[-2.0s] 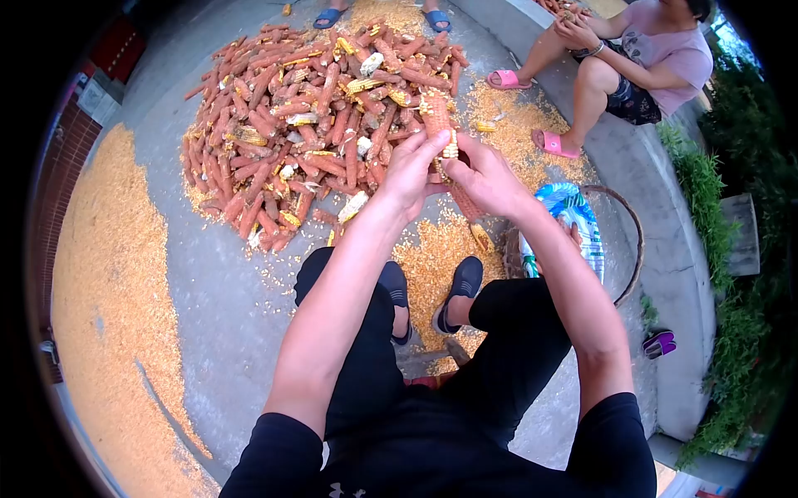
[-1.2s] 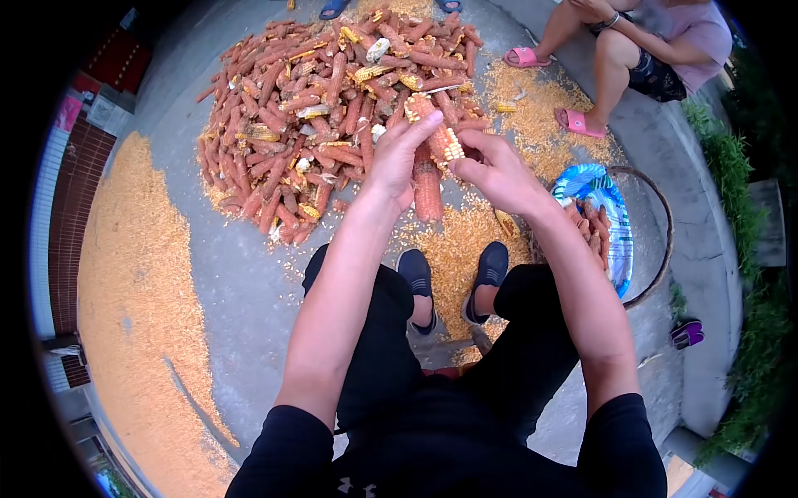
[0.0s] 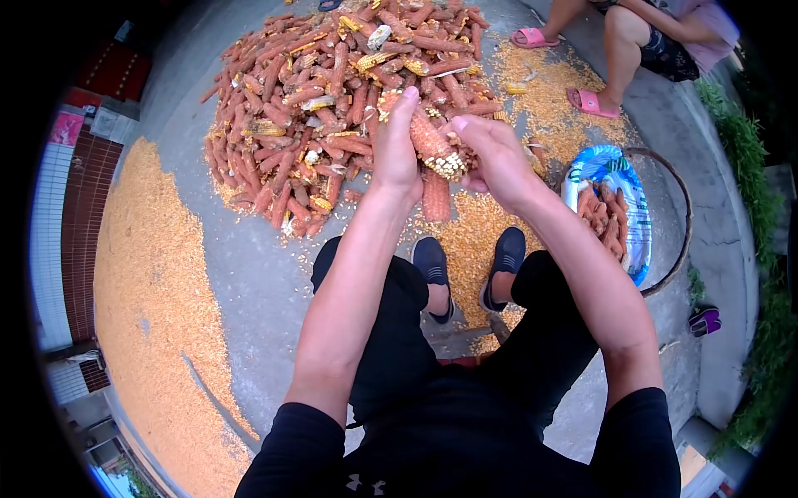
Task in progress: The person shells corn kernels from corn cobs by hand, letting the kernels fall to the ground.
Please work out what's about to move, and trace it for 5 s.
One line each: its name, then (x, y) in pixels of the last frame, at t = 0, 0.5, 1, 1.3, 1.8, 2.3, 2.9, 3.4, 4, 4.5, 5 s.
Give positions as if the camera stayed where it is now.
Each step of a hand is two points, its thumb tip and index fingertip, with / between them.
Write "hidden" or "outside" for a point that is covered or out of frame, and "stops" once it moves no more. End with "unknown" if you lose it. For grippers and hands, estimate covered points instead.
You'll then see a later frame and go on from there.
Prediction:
short corn cob with pale kernels: (428, 137) (433, 136) (428, 131) (435, 128) (435, 130) (435, 132) (434, 135) (441, 141) (445, 127) (480, 136) (482, 160)
long, nearly bare red corn cob: (435, 193) (441, 193) (439, 189) (439, 187) (438, 191) (438, 193) (434, 196) (436, 203) (436, 208) (445, 229) (434, 239)
left hand: (410, 85)/(420, 110) (418, 88)/(436, 100) (419, 89)/(437, 95) (425, 89)/(452, 100) (430, 90)/(450, 99) (433, 94)/(446, 102) (436, 96)/(447, 107) (440, 94)/(456, 108) (477, 116)/(478, 125) (491, 161)/(477, 163) (508, 183)/(504, 187)
right hand: (457, 120)/(442, 144) (456, 129)/(452, 166) (443, 144)/(448, 149) (464, 121)/(444, 146) (458, 125)/(452, 161) (460, 124)/(453, 160) (445, 135)/(452, 155) (456, 137)/(456, 160) (478, 113)/(473, 133) (462, 136)/(481, 119) (482, 123)/(473, 135)

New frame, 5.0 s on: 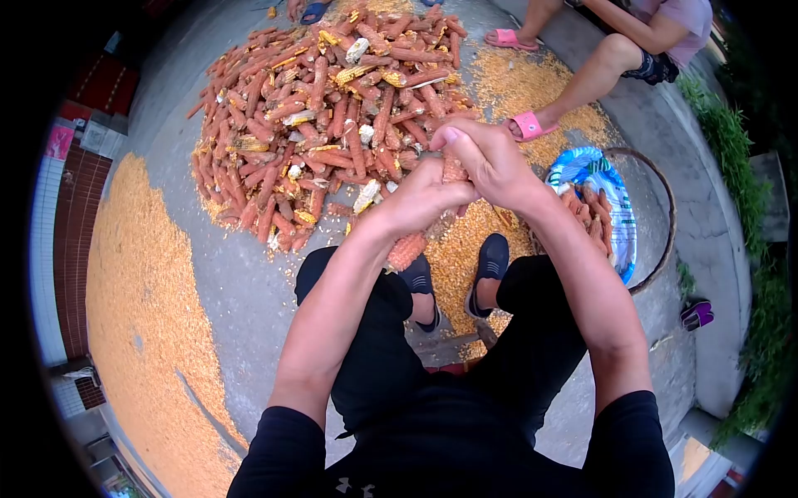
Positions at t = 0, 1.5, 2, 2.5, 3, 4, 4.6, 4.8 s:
short corn cob with pale kernels: (451, 168) (439, 161) (435, 146) (436, 149) (440, 151) (471, 154) (470, 161) (478, 157)
left hand: (477, 190)/(476, 194) (463, 187)/(458, 186) (458, 155)/(454, 147) (440, 160)/(421, 143) (434, 156)/(425, 137) (460, 171)/(456, 156) (465, 177)/(460, 167) (481, 179)/(469, 163)
right hand: (449, 132)/(442, 145) (451, 144)/(451, 131) (453, 139)/(456, 134) (467, 135)/(454, 113) (447, 167)/(443, 139) (477, 172)/(480, 153) (481, 178)/(494, 166) (488, 177)/(497, 165)

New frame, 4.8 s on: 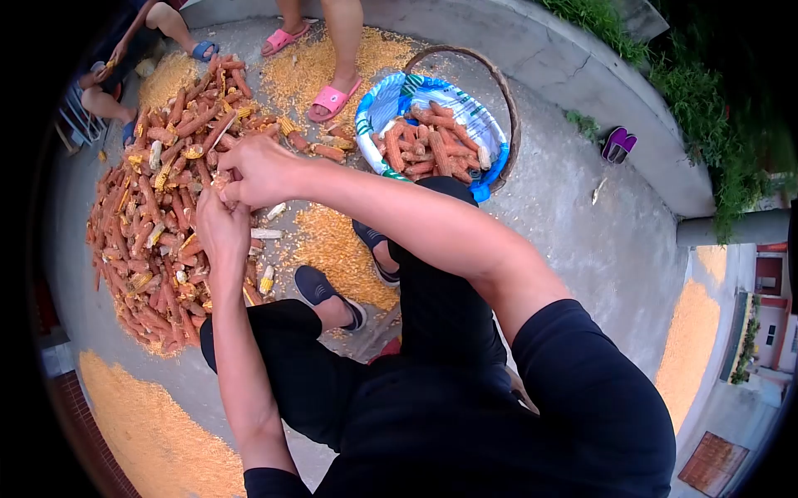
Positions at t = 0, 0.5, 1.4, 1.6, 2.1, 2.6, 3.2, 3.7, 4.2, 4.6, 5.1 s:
short corn cob with pale kernels: (224, 186) (250, 228) hidden hidden hidden hidden hidden hidden hidden hidden hidden
long, nearly bare red corn cob: hidden (281, 291) (211, 285) (208, 282) (222, 268) (232, 279) (230, 282) (240, 266) (241, 271) (246, 268) (251, 267)
left hand: (244, 196)/(230, 192) (282, 231)/(260, 236) (189, 256)/(149, 239) (174, 257)/(158, 238) (195, 256)/(207, 249) (188, 274)/(207, 268) (198, 279)/(204, 272) (216, 268)/(211, 250) (219, 275)/(218, 248) (218, 271)/(218, 248) (222, 269)/(223, 248)
right hand: (231, 196)/(238, 179) (242, 219)/(248, 204) (264, 241)/(241, 193) (227, 316)/(208, 263) (232, 283)/(219, 260) (249, 297)/(234, 266) (246, 295)/(234, 285) (264, 271)/(236, 245) (259, 283)/(231, 252) (263, 279)/(250, 252) (264, 277)/(253, 253)

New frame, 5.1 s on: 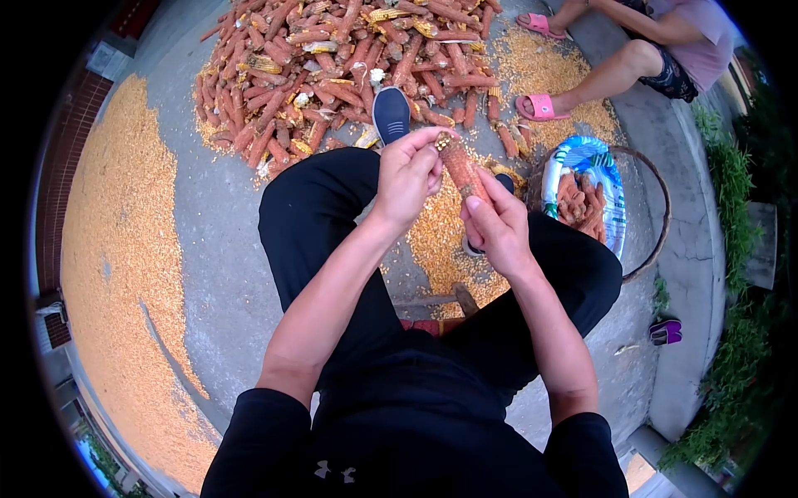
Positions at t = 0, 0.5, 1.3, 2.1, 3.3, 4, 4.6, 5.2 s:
corn cob with rows of yellow kernels: (506, 174) (506, 174) (506, 174) (506, 174) (501, 55) (437, 80) (403, 140) (411, 207)
left hand: (436, 149)/(457, 136) (442, 154)/(464, 143) (342, 83)/(355, 77) (311, 239)/(310, 240) (306, 74)/(316, 70) (423, 55)/(462, 77) (403, 142)/(414, 156) (398, 193)/(421, 210)
right hand: (471, 199)/(468, 168) (477, 208)/(474, 175) (616, 197)/(615, 196) (522, 162)/(522, 157) (522, 63)/(527, 46) (481, 61)/(477, 63) (407, 114)/(423, 130) (427, 176)/(424, 195)

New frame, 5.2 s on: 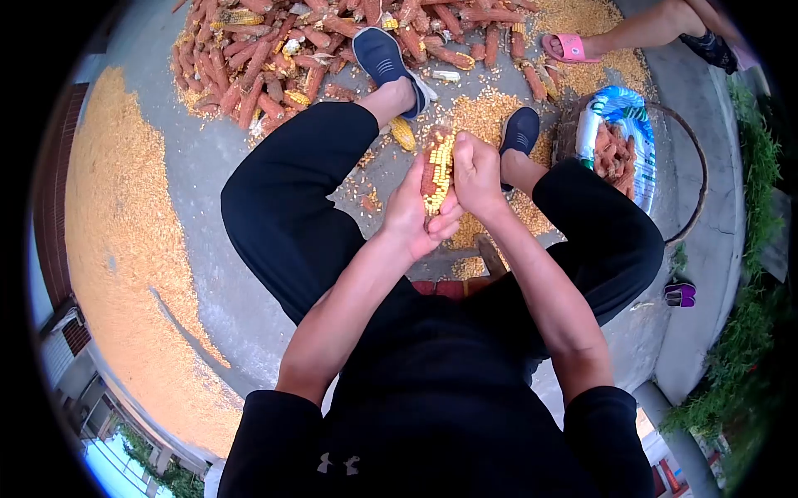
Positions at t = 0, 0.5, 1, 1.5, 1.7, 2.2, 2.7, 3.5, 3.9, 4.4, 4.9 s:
corn cob with rows of yellow kernels: (438, 172) (448, 191) (439, 200) (439, 194) (435, 192) (435, 186) (435, 186) (440, 192) (453, 174) (452, 181) (456, 193)
left hand: (420, 155)/(451, 178) (432, 162)/(461, 187) (422, 171)/(450, 192) (419, 156)/(448, 184) (413, 157)/(448, 183) (413, 157)/(444, 181) (418, 162)/(443, 177) (431, 176)/(438, 191) (457, 188)/(447, 180) (462, 194)/(455, 193) (445, 178)/(454, 197)
right hand: (457, 133)/(451, 154) (455, 138)/(452, 158) (457, 150)/(451, 167) (438, 154)/(448, 169) (439, 158)/(449, 171) (456, 154)/(446, 173) (446, 149)/(442, 158) (448, 158)/(447, 165) (472, 145)/(457, 157) (466, 150)/(456, 162) (465, 146)/(461, 168)

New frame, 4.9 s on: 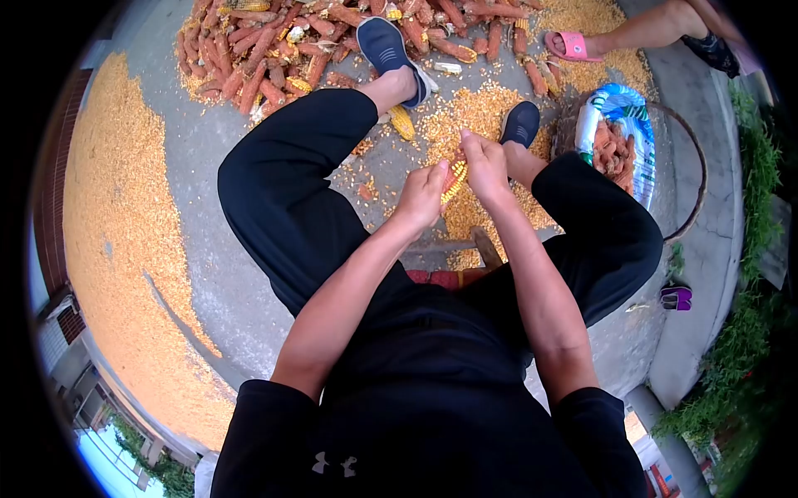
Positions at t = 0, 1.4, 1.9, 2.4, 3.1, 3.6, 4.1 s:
corn cob with rows of yellow kernels: (454, 178) hidden (446, 202) (440, 200) (439, 196) (440, 178) (450, 201)
left hand: (443, 161)/(451, 182) (450, 176)/(456, 190) (438, 180)/(450, 192) (430, 167)/(445, 188) (439, 167)/(450, 191) (450, 177)/(451, 177) (455, 176)/(460, 195)
right hand: (464, 131)/(460, 154) (459, 141)/(456, 159) (453, 147)/(452, 145) (439, 156)/(442, 168) (449, 149)/(447, 166) (456, 147)/(461, 160) (454, 149)/(462, 166)

